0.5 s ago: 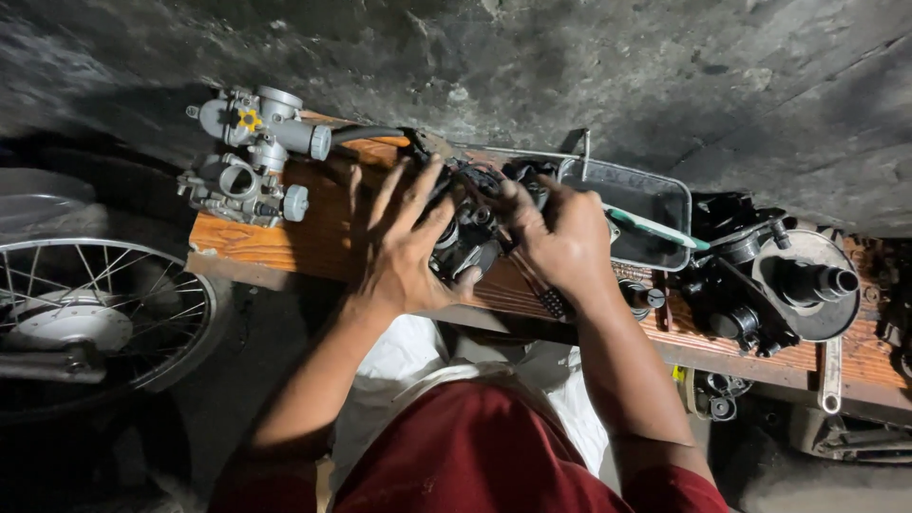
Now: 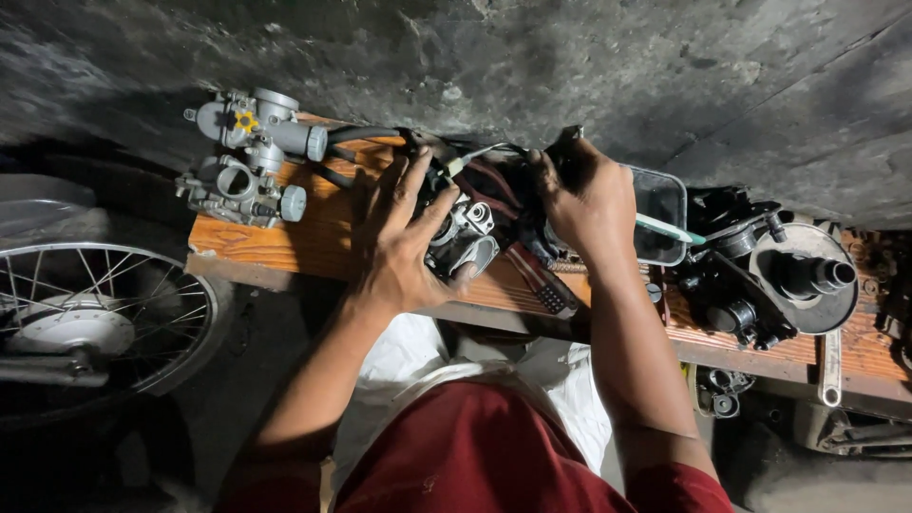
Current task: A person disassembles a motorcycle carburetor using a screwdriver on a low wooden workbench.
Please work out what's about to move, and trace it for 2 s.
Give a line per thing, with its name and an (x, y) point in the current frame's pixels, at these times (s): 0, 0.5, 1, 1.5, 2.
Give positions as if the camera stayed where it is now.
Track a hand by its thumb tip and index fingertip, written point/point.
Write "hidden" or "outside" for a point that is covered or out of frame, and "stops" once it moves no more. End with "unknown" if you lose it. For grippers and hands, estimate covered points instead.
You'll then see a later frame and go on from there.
small metal carburetor cover: (564, 165) (564, 164) (582, 223) stops
left hand: (477, 264)/(462, 192) (474, 266)/(458, 193) (476, 269)/(457, 196) (477, 270)/(460, 199) (497, 293)/(443, 182)
right hand: (538, 158)/(552, 164) (541, 156)/(551, 153) (572, 231)/(581, 257) (529, 285)/(544, 263) (522, 295)/(539, 264)

